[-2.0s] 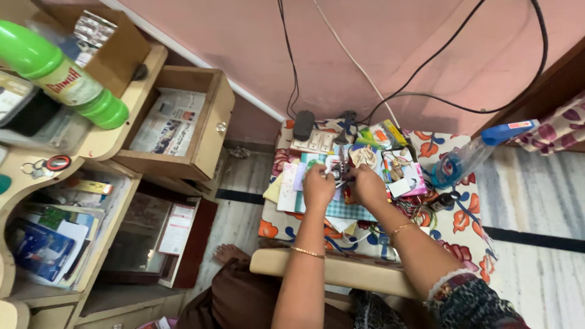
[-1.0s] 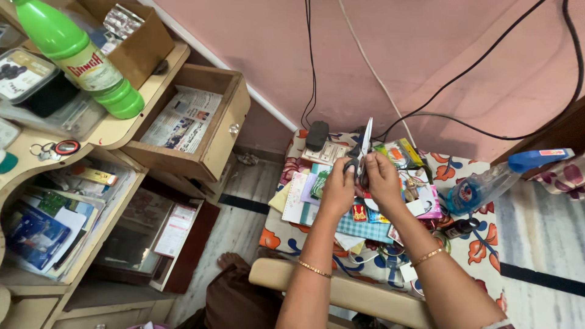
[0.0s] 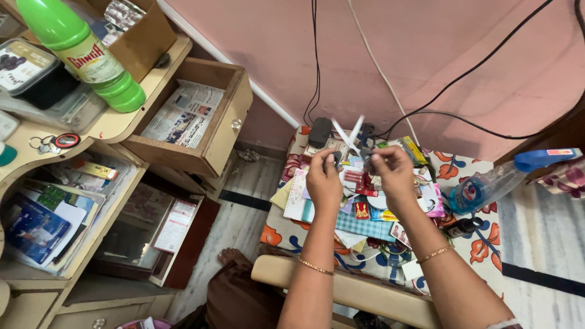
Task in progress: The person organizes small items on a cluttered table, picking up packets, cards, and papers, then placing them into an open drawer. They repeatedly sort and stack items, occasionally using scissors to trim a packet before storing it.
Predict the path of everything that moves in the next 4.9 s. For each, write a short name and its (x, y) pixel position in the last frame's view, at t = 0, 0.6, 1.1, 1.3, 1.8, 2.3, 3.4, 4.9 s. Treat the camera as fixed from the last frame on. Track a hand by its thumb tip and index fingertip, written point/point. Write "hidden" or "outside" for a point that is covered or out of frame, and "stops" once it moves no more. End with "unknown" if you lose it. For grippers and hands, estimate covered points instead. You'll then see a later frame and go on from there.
black-handled scissors: (351, 148) (333, 145) (204, 113) (167, 140) (181, 139) stops
stack of small green booklets: (327, 182) (327, 182) (327, 182) (327, 182) (327, 182) (327, 182) (337, 183) (351, 146)
left hand: (332, 156)/(334, 152) (331, 155)/(329, 150) (261, 143)/(268, 142) (253, 145)/(260, 143) (284, 143)/(288, 140) (329, 171)/(318, 166) (341, 203)/(324, 191) (367, 146)/(336, 144)
right hand: (373, 158)/(375, 155) (347, 164)/(349, 147) (212, 113)/(213, 100) (184, 131)/(186, 127) (291, 95)/(284, 94) (368, 177)/(365, 174) (355, 184)/(355, 178) (350, 170)/(366, 146)

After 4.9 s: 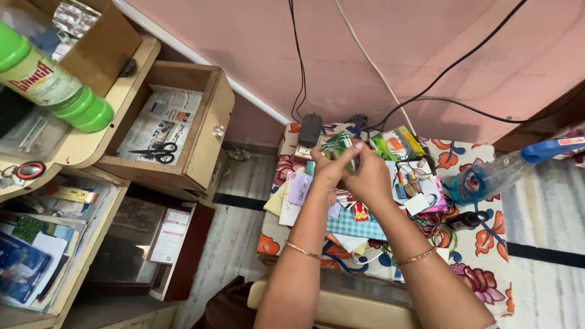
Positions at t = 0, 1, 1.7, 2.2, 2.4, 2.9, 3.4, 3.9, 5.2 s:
stack of small green booklets: (339, 149) (326, 154) (326, 155) (314, 149) (314, 152) (310, 146) (312, 145) (327, 154) (345, 163)
white and teal booklets with pink edge: hidden (338, 140) (337, 143) (349, 144) (364, 136) (370, 134) (366, 132) hidden hidden
left hand: (357, 147)/(324, 144) (327, 140)/(329, 132) (331, 141)/(333, 133) (322, 140)/(335, 136) (313, 132)/(322, 133) (286, 134)/(300, 134) (311, 137)/(311, 131) (313, 127)/(334, 135) (345, 159)/(355, 149)
right hand: (341, 172)/(356, 144) (341, 157)/(338, 138) (342, 165)/(342, 139) (363, 146)/(366, 132) (377, 136)/(375, 129) (383, 136)/(379, 131) (379, 134)/(377, 129) (327, 165)/(331, 145) (338, 194)/(346, 127)

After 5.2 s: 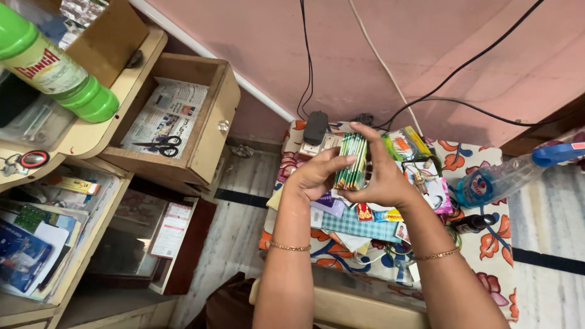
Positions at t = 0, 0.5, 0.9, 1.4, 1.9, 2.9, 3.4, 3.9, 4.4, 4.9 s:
stack of small green booklets: (351, 162) (343, 168) (338, 169) (347, 163) (339, 168) (322, 154) (327, 154) (326, 155) (321, 156) (330, 151)
rainbow-covered pocket notebook: hidden hidden hidden hidden hidden (362, 157) (383, 145) (355, 152) (345, 154) (352, 149)
left hand: (352, 158)/(361, 148) (351, 159)/(360, 149) (349, 157)/(355, 144) (353, 171)/(360, 161) (348, 164)/(355, 155) (325, 137)/(333, 139) (331, 139)/(337, 141) (317, 137)/(338, 136) (328, 142)/(350, 144) (340, 138)/(331, 132)
right hand: (343, 193)/(354, 125) (334, 196)/(341, 129) (331, 198)/(349, 123) (335, 194)/(358, 120) (329, 195)/(342, 129) (377, 157)/(380, 149) (400, 137)/(401, 133) (370, 131)/(366, 126) (359, 135)/(356, 128) (363, 131)/(360, 129)

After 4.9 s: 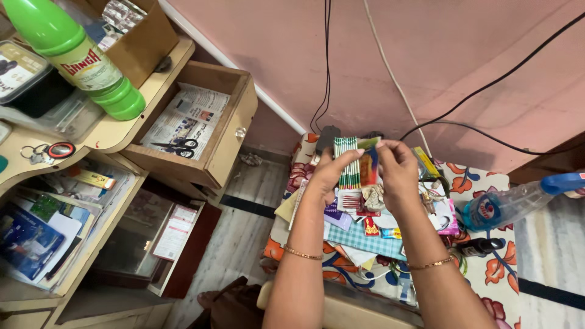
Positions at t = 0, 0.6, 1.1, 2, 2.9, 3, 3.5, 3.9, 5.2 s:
stack of small green booklets: (346, 163) (338, 154) (332, 151) (328, 157) (317, 161) (312, 161) (234, 139) (201, 131) (211, 106)
rainbow-covered pocket notebook: (368, 163) (365, 159) (360, 161) (352, 152) (338, 161) (333, 161) (249, 148) (216, 130) (214, 98)
left hand: (358, 151)/(349, 145) (337, 138)/(352, 139) (332, 139)/(349, 137) (331, 142)/(355, 133) (318, 156)/(342, 139) (310, 158)/(331, 141) (217, 140)/(220, 137) (170, 120)/(176, 132) (168, 138)/(166, 134)
right hand: (379, 146)/(377, 144) (386, 145)/(374, 144) (383, 141)/(370, 145) (356, 154)/(369, 145) (343, 165)/(333, 160) (334, 164)/(323, 159) (237, 159)/(240, 144) (208, 132)/(211, 129) (201, 103)/(206, 104)

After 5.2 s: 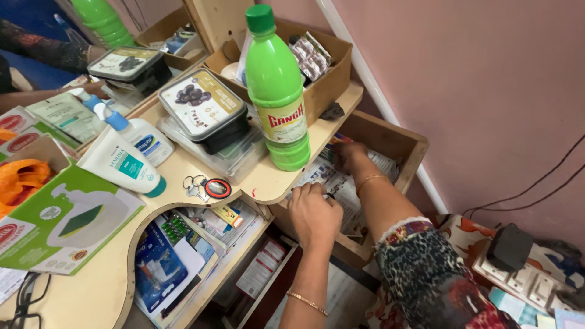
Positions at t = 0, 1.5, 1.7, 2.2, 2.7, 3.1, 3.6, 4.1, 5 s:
left hand: (325, 199)/(323, 191) (320, 196)/(320, 189) (326, 195)/(321, 183) outside/(564, 324) outside outside outside outside outside
right hand: (334, 146)/(339, 148) (327, 156)/(327, 152) (421, 188)/(414, 185) outside outside outside outside outside outside

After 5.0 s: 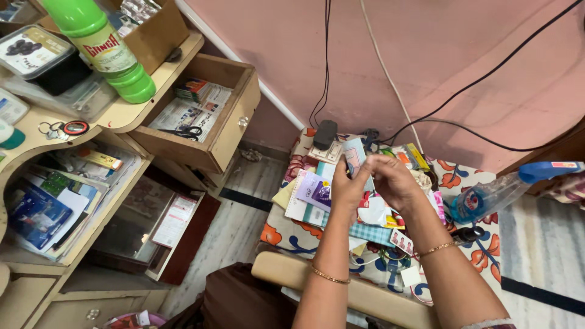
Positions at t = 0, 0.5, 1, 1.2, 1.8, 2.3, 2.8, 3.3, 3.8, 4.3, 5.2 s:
pale blue booklet with pink frame: (356, 159) (358, 155) (361, 156) (354, 158) (354, 160) (340, 161) (327, 166) (316, 167) (337, 157) (325, 166) (298, 164)
blue patterned booklet with pink frame: hidden hidden hidden hidden hidden hidden (359, 168) (371, 159) (373, 170) (335, 161) (317, 169)
left hand: (371, 161)/(359, 152) (334, 154)/(346, 152) (340, 154)/(353, 149) (334, 154)/(341, 151) (333, 157)/(342, 155) (340, 165)/(337, 157) (327, 172)/(320, 163) (316, 172)/(291, 167) (332, 165)/(324, 156) (325, 168)/(318, 162) (311, 177)/(296, 170)
right hand: (371, 162)/(365, 162) (385, 152)/(379, 156) (382, 152)/(380, 155) (374, 157)/(372, 156) (377, 156)/(377, 160) (369, 161)/(363, 156) (366, 176)/(367, 160) (384, 152)/(384, 147) (386, 157)/(384, 148) (376, 148)/(375, 143) (346, 185)/(345, 176)

